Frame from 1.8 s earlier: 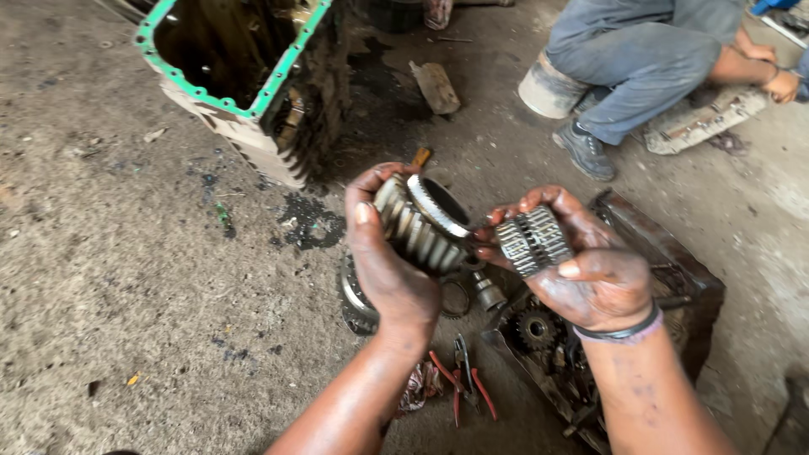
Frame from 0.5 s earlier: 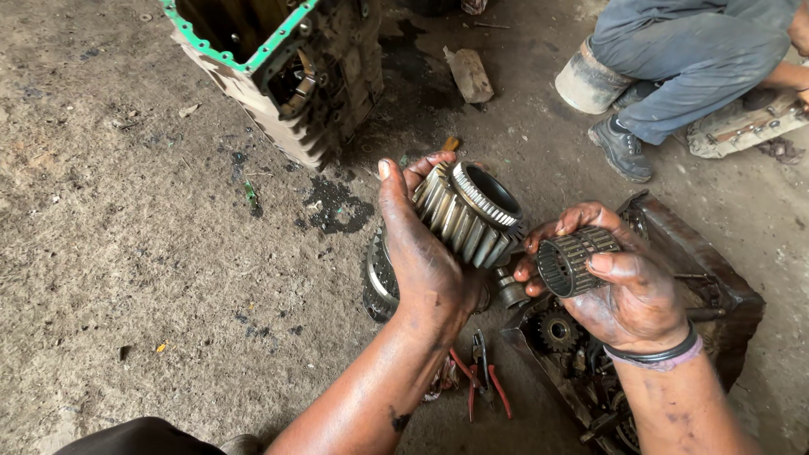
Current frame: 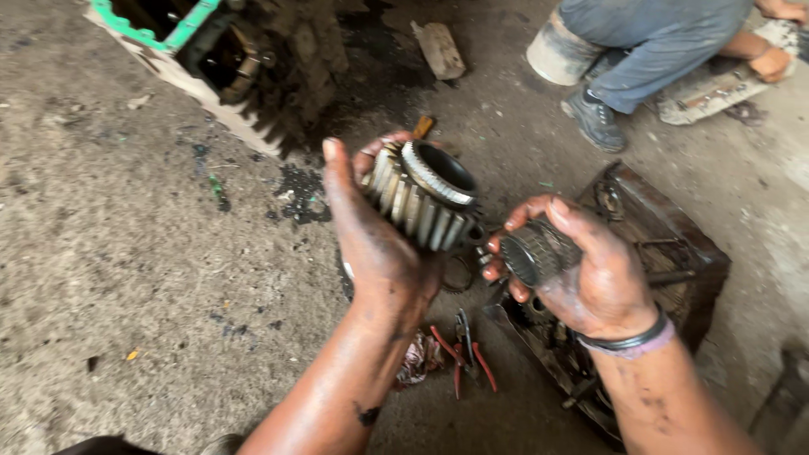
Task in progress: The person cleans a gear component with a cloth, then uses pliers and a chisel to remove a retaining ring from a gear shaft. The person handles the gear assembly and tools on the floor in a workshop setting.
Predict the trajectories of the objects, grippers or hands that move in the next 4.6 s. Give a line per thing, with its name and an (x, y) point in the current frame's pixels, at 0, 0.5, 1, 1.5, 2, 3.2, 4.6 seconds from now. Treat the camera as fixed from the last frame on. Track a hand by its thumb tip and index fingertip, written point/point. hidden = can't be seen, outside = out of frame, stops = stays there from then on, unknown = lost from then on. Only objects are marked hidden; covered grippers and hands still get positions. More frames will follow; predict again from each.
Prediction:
steel helical gear: (423, 193) (411, 192) (405, 192) (399, 192) (394, 191) (463, 318) (434, 352)
needle roller bearing cage: (540, 252) (525, 242) (546, 237) (539, 218) (539, 215) hidden hidden
left hand: (323, 146)/(405, 137) (318, 147)/(392, 139) (314, 151)/(386, 142) (309, 153)/(380, 140) (305, 150)/(376, 141) (458, 275)/(465, 283) (415, 305)/(452, 330)
right hand: (561, 207)/(518, 221) (571, 226)/(501, 203) (545, 224)/(516, 226) (540, 234)/(531, 235) (545, 223)/(500, 214) (653, 407)/(652, 409) (429, 375)/(430, 369)

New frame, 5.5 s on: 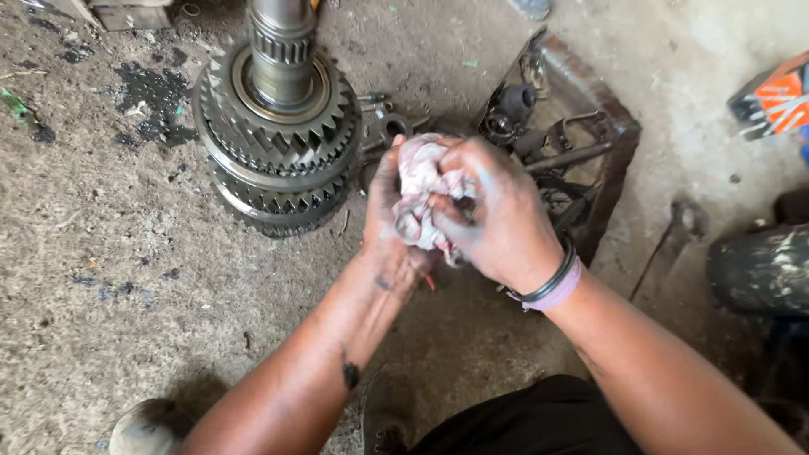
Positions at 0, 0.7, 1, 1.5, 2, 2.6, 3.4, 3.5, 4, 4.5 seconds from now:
steel helical gear: (458, 215) (460, 147) (446, 139) (416, 143) (396, 138) (409, 123) (417, 132) (406, 127) (405, 122) (416, 141)
pink and white patterned rag: (427, 190) (638, 147) (627, 154) (633, 153) (621, 159) (525, 178) (554, 178) (559, 187) (534, 203) (482, 194)
left hand: (395, 137)/(433, 140) (403, 88)/(511, 124) (395, 78)/(520, 116) (374, 75)/(471, 102) (351, 81)/(446, 104) (333, 87)/(444, 77) (352, 91)/(466, 93) (345, 82)/(450, 81) (341, 83)/(451, 87) (351, 116)/(398, 114)
right hand: (432, 202)/(449, 165) (734, 85)/(691, 96) (717, 113)/(677, 115) (701, 117)/(674, 111) (675, 117)/(665, 104) (550, 126)/(575, 92) (562, 145)/(602, 128) (564, 157)/(612, 132) (523, 174)/(580, 156) (437, 163)/(464, 137)

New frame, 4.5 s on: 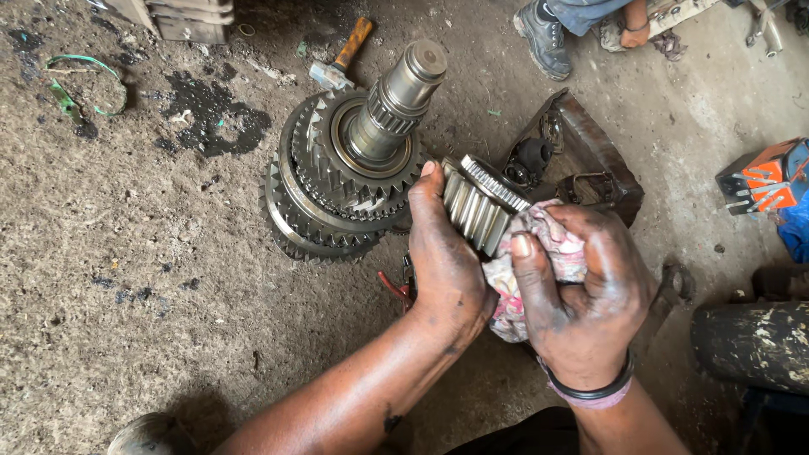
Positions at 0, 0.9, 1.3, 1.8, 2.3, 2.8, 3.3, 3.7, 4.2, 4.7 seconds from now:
steel helical gear: (484, 205) (481, 198) (481, 199) (512, 214) (519, 214) (517, 218) (520, 226) (550, 212) (564, 237) (555, 240)
pink and white patterned rag: (537, 259) (527, 264) (509, 312) (605, 311) (630, 299) (615, 214) (520, 177) (455, 223) (528, 210) (521, 179)
left hand: (425, 173)/(468, 176) (423, 176)/(450, 180) (417, 171)/(450, 163) (460, 165)/(563, 192) (476, 160)/(572, 181) (475, 159)/(528, 178) (493, 204)/(496, 176) (590, 222)/(522, 150) (512, 185)/(519, 166) (506, 178)/(483, 203)
right hand: (523, 238)/(556, 220) (519, 259)/(532, 237) (505, 289)/(507, 260) (637, 272)/(648, 259) (690, 263)/(698, 259) (675, 196)/(688, 159) (587, 193)/(519, 167) (587, 207)/(563, 198) (605, 205)/(557, 194) (605, 195)/(529, 191)

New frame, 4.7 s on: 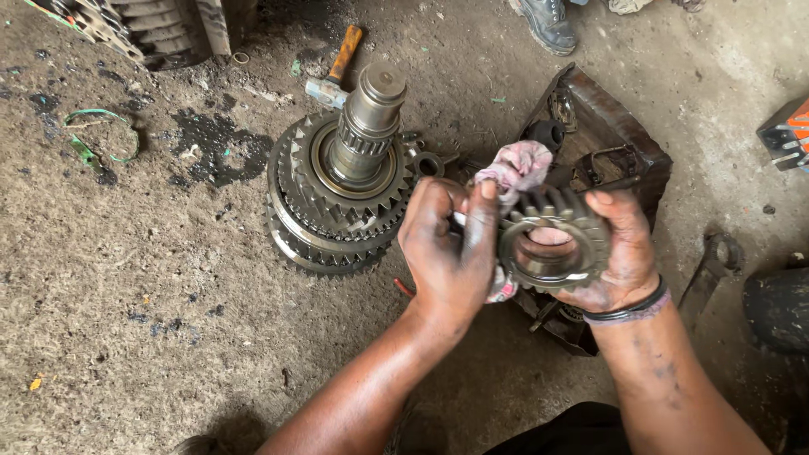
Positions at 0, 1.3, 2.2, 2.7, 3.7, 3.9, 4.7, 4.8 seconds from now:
steel helical gear: (552, 240) (552, 262) (556, 253) (539, 247) (511, 226) (495, 230) hidden hidden
pink and white patterned rag: (508, 183) (523, 195) (502, 204) (483, 198) (455, 202) (449, 212) (463, 248) (466, 249)
left hand: (488, 186)/(469, 213) (510, 202)/(502, 185) (520, 215)/(551, 200) (490, 202)/(530, 204) (459, 201)/(501, 200) (452, 208)/(488, 203) (461, 244)/(492, 253) (460, 243)/(487, 255)
right hand: (598, 190)/(521, 192) (573, 266)/(575, 157) (571, 226)/(575, 175) (555, 217)/(552, 186) (510, 272)/(505, 194) (485, 257)/(481, 197) (405, 241)/(406, 193) (411, 233)/(411, 192)

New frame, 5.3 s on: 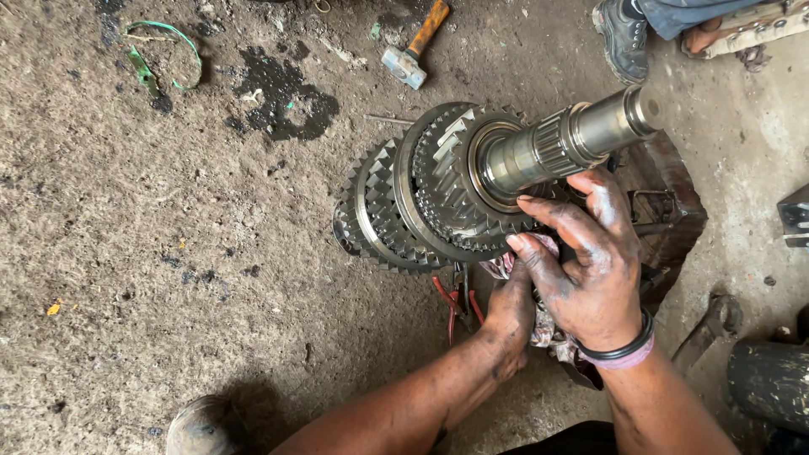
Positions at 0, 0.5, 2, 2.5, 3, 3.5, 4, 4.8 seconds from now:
steel helical gear: hidden hidden hidden hidden (537, 287) (580, 262) (611, 253) (591, 262)
pink and white patterned rag: (518, 259) (521, 262) (523, 245) (498, 256) (495, 256) (542, 216) (553, 217) (577, 213)
left hand: (523, 252)/(541, 269) (520, 252)/(539, 268) (516, 251)/(541, 257) (502, 245)/(532, 237) (521, 246)/(534, 252) (565, 227)/(570, 228) (546, 227)/(566, 231) (586, 222)/(580, 213)
right hand: (511, 239)/(529, 201) (513, 241)/(528, 203) (505, 251)/(527, 199) (494, 253)/(529, 175) (580, 232)/(599, 196) (585, 255)/(586, 219) (609, 242)/(588, 214) (576, 282)/(619, 213)

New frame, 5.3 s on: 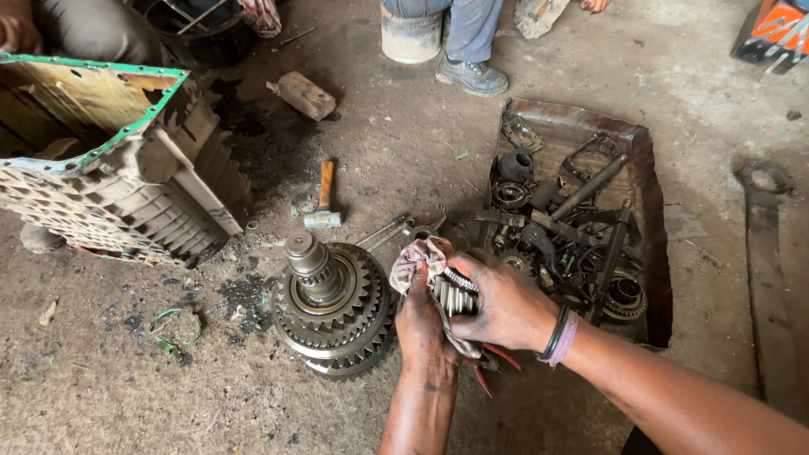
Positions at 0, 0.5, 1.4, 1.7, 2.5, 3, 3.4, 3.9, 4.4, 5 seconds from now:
steel helical gear: (456, 291) (458, 283) (490, 240) (492, 247) (462, 261) (464, 282) (462, 289) (469, 282) (469, 276) (471, 267)
pink and white patterned rag: (421, 268) (420, 284) (417, 279) (418, 269) (440, 273) (481, 317) (479, 322) (482, 319) (477, 322) (476, 316)
left hand: (419, 270)/(438, 266) (416, 281)/(437, 273) (373, 273)/(401, 239) (380, 271)/(425, 242) (434, 252)/(458, 246) (409, 262)/(470, 237) (410, 256)/(467, 235) (414, 259)/(459, 235) (415, 263)/(454, 241) (421, 261)/(453, 243)
right hand: (452, 328)/(448, 258) (452, 321)/(434, 256) (523, 200)/(477, 213) (536, 185)/(479, 214) (479, 265)/(477, 240) (500, 233)/(490, 226) (488, 238)/(478, 232) (491, 233)/(480, 231) (493, 229)/(482, 232) (495, 226)/(486, 233)

